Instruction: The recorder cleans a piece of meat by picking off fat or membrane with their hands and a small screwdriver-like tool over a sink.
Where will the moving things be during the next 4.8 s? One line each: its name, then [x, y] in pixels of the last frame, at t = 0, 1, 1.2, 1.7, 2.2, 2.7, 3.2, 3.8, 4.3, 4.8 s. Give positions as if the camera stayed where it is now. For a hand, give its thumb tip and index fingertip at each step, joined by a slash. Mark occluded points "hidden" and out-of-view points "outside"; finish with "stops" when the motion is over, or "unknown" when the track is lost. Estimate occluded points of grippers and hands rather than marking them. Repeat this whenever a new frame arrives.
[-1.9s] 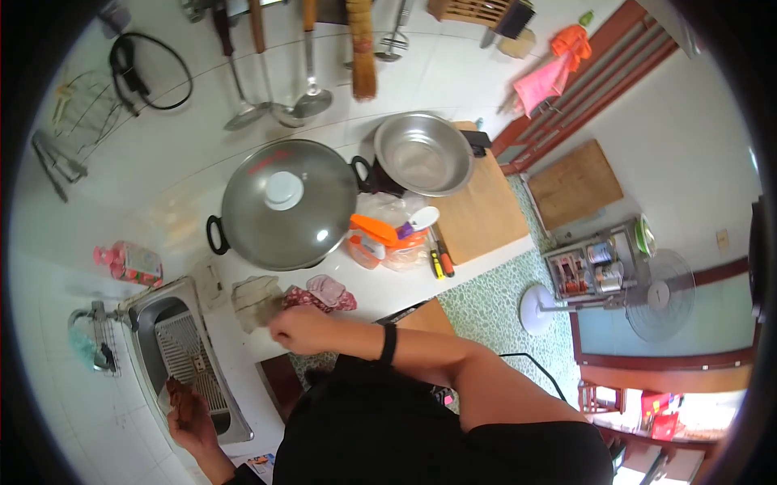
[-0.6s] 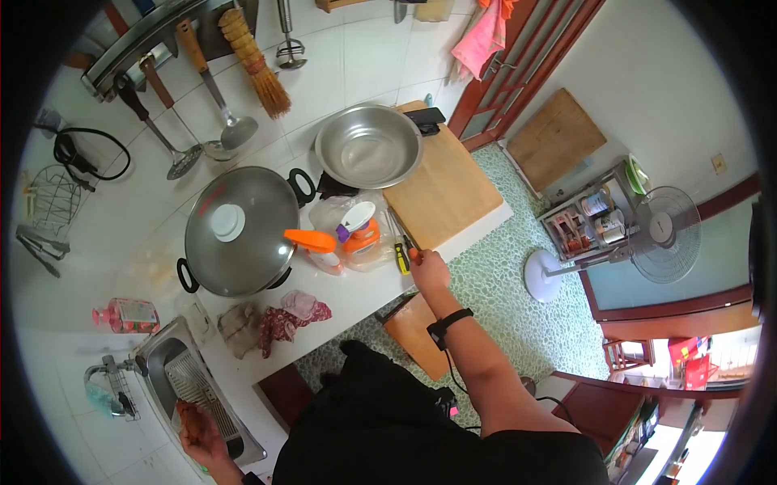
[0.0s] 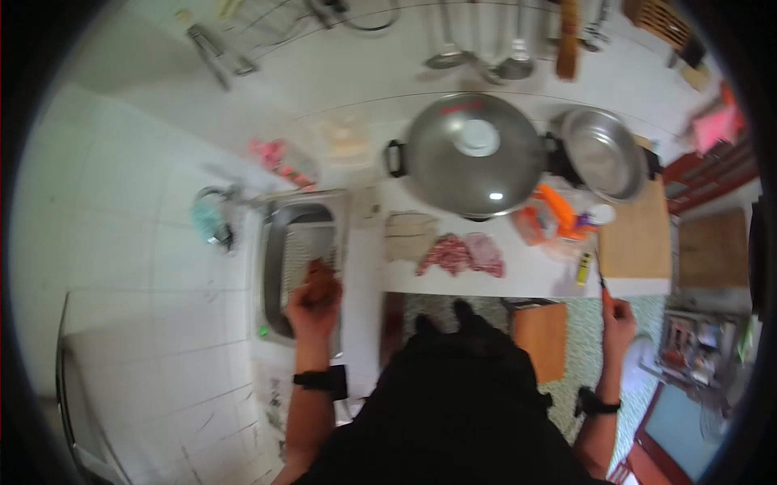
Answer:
orange-handled screwdriver: [606, 297] [266, 305] [260, 303] [246, 312] [222, 317] [224, 315] [230, 308] [236, 312] [232, 333] [249, 327]
orange-brown rag: [319, 284] [279, 314] [267, 321] [254, 332] [249, 327] [251, 327] [245, 326] [255, 321] [266, 317] [263, 319]
clear plastic container: [314, 289] [272, 318] [261, 326] [250, 337] [244, 332] [247, 332] [243, 333] [252, 326] [263, 321] [261, 323]
left hand: [304, 287]/[314, 267] [267, 324]/[274, 297] [254, 331]/[267, 305] [242, 344]/[250, 316] [233, 339]/[243, 309] [232, 338]/[248, 307] [236, 339]/[246, 310] [233, 325]/[253, 301] [238, 319]/[262, 298] [231, 323]/[256, 297]
right hand: [607, 297]/[606, 304] [305, 306]/[306, 293] [278, 308]/[282, 298] [276, 319]/[281, 316] [264, 318]/[266, 319] [258, 314]/[261, 315] [271, 302]/[275, 303] [283, 307]/[286, 309] [281, 328]/[281, 324] [296, 325]/[295, 323]

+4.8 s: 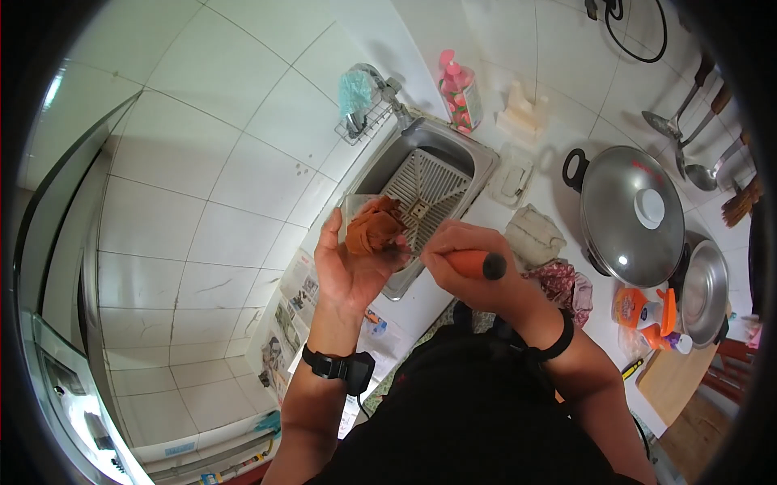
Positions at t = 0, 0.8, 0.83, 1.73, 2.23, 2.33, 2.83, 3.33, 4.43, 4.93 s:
orange-handled screwdriver: [458, 261] [463, 247] [462, 249] [450, 276] [461, 279] [457, 282] [469, 294] [440, 278] [448, 244] [464, 236]
orange-brown rag: [375, 227] [370, 225] [369, 225] [387, 230] [383, 233] [385, 236] [380, 237] [378, 234] [394, 249] [399, 251]
clear plastic container: [370, 229] [365, 226] [364, 226] [381, 235] [378, 238] [378, 241] [373, 242] [372, 240] [388, 254] [390, 253]
left hand: [337, 210]/[382, 199] [330, 211]/[376, 199] [330, 211]/[375, 199] [352, 215]/[394, 207] [346, 217]/[390, 206] [345, 220]/[389, 211] [341, 221]/[385, 210] [341, 217]/[386, 207] [366, 221]/[407, 228] [372, 218]/[414, 232]
right hand: [429, 263]/[431, 260] [446, 251]/[449, 244] [444, 255]/[447, 247] [434, 287]/[430, 282] [446, 293]/[440, 289] [444, 295]/[440, 290] [450, 308]/[445, 301] [423, 291]/[419, 287] [434, 267]/[430, 265] [451, 260]/[444, 258]

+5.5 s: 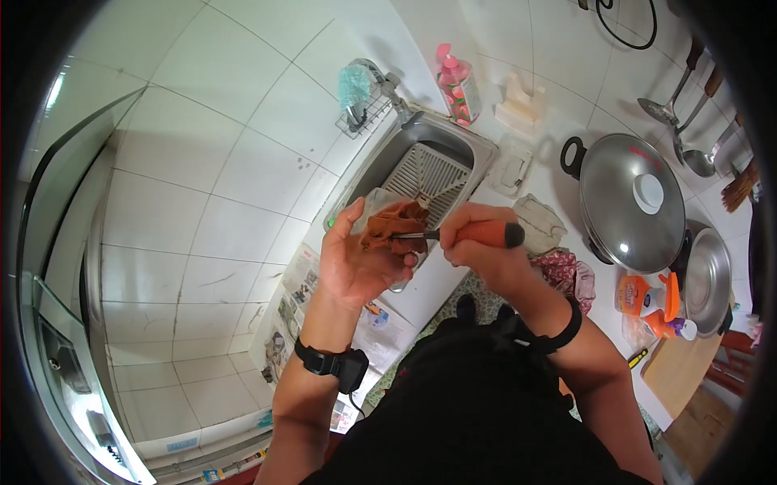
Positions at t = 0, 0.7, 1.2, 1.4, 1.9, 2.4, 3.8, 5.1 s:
orange-handled screwdriver: [470, 232] [476, 212] [510, 248] [485, 244] [472, 216] [486, 225] [477, 231] [457, 255]
clear plastic container: [385, 229] [381, 223] [373, 220] [377, 221] [384, 229] [379, 226] [373, 229] [366, 228]
left hand: [355, 201]/[411, 207] [353, 194]/[414, 202] [341, 195]/[401, 194] [345, 195]/[405, 195] [357, 197]/[415, 206] [345, 194]/[408, 200] [345, 193]/[407, 201] [331, 204]/[388, 195]
right hand: [454, 251]/[450, 247] [459, 232]/[456, 231] [486, 267]/[487, 261] [468, 263]/[467, 257] [461, 239]/[451, 238] [468, 246]/[462, 242] [463, 245]/[459, 244] [443, 270]/[438, 265]

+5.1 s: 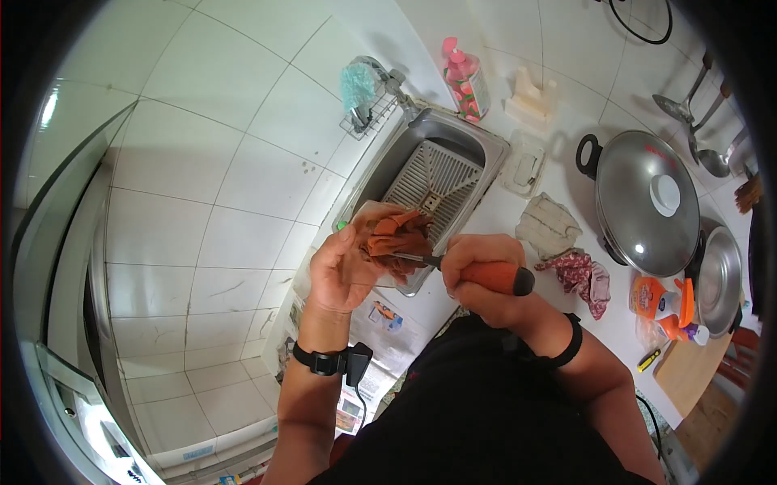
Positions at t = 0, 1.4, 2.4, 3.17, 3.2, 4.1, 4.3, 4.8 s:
orange-handled screwdriver: [475, 272] [483, 291] [489, 221] [480, 222] [485, 219] [448, 254] [504, 221] [417, 242]
orange-brown rag: [396, 240] [389, 217] [402, 210] [415, 224] [413, 223] [392, 223] [395, 225] [390, 231]
clear plastic container: [378, 242] [365, 221] [388, 212] [402, 224] [399, 223] [382, 224] [384, 227] [383, 232]
left hand: [339, 220]/[400, 205] [317, 205]/[386, 181] [360, 184]/[417, 185] [379, 183]/[437, 199] [377, 183]/[436, 197] [364, 194]/[411, 201] [356, 199]/[408, 203] [360, 202]/[414, 209]
right hand: [460, 287]/[455, 283] [464, 298]/[461, 294] [473, 240]/[476, 236] [482, 222]/[479, 216] [485, 220]/[483, 214] [415, 253]/[418, 249] [446, 224]/[449, 223] [413, 250]/[404, 237]

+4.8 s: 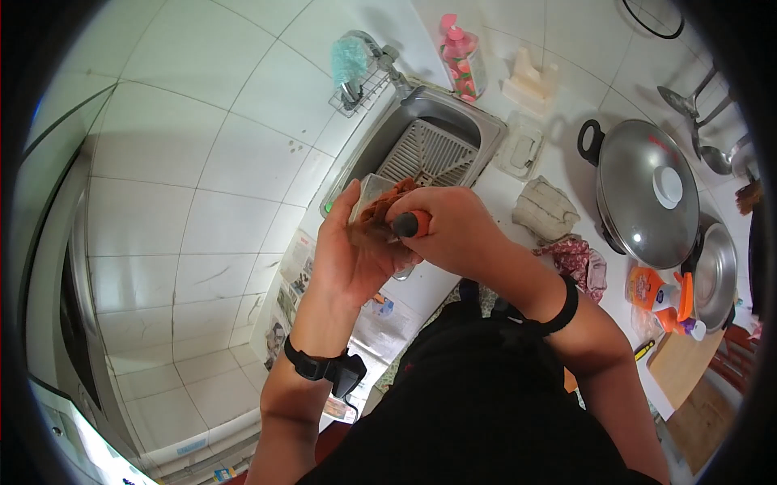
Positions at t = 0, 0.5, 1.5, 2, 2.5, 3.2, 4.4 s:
orange-handled screwdriver: [413, 224] [379, 219] [464, 182] [466, 224] [445, 222] [451, 243] [466, 218]
orange-brown rag: [382, 212] [359, 204] [361, 204] [330, 172] [345, 162] [345, 167] [356, 165]
clear plastic container: [375, 213] [353, 209] [349, 208] [325, 187] [334, 179] [334, 185] [342, 182]
left hand: [351, 181]/[409, 189] [330, 179]/[388, 189] [321, 183]/[379, 184] [294, 181]/[331, 154] [304, 170]/[351, 150] [308, 179]/[350, 153] [315, 171]/[362, 152]
right hand: [408, 232]/[399, 218] [372, 234]/[379, 227] [433, 181]/[433, 179] [443, 233]/[433, 208] [424, 232]/[414, 212] [425, 243]/[417, 228] [437, 225]/[429, 215]

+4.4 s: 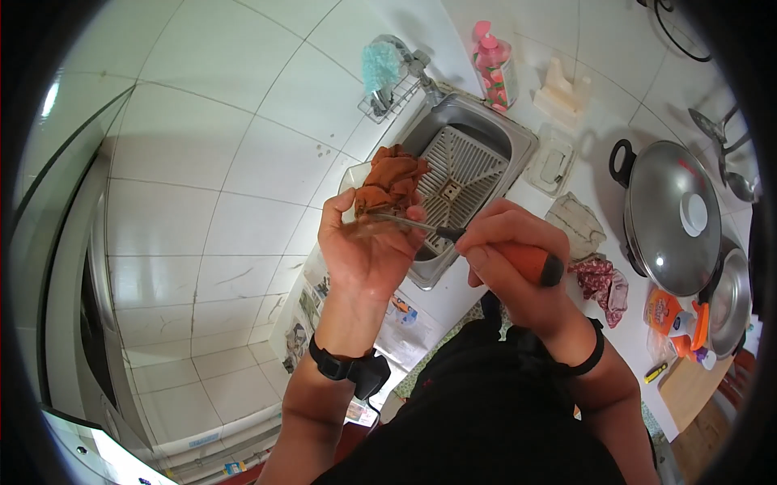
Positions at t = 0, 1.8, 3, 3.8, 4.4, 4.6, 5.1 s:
orange-handled screwdriver: [503, 251] [497, 260] [519, 269] [498, 287] [510, 284] [497, 282] [524, 252]
orange-brown rag: [390, 182] [388, 187] [408, 187] [404, 184] [407, 182] [410, 180] [413, 182]
clear plastic container: [375, 199] [376, 201] [393, 201] [388, 200] [392, 198] [395, 195] [401, 195]
left hand: [348, 188]/[395, 168] [353, 192]/[397, 176] [373, 189]/[415, 177] [369, 193]/[407, 174] [372, 191]/[411, 174] [375, 188]/[413, 171] [379, 183]/[417, 168]
right hand: [474, 256]/[466, 246] [468, 258]/[465, 249] [489, 268]/[486, 258] [471, 281]/[471, 274] [484, 278]/[482, 270] [473, 277]/[473, 268] [496, 243]/[496, 234]

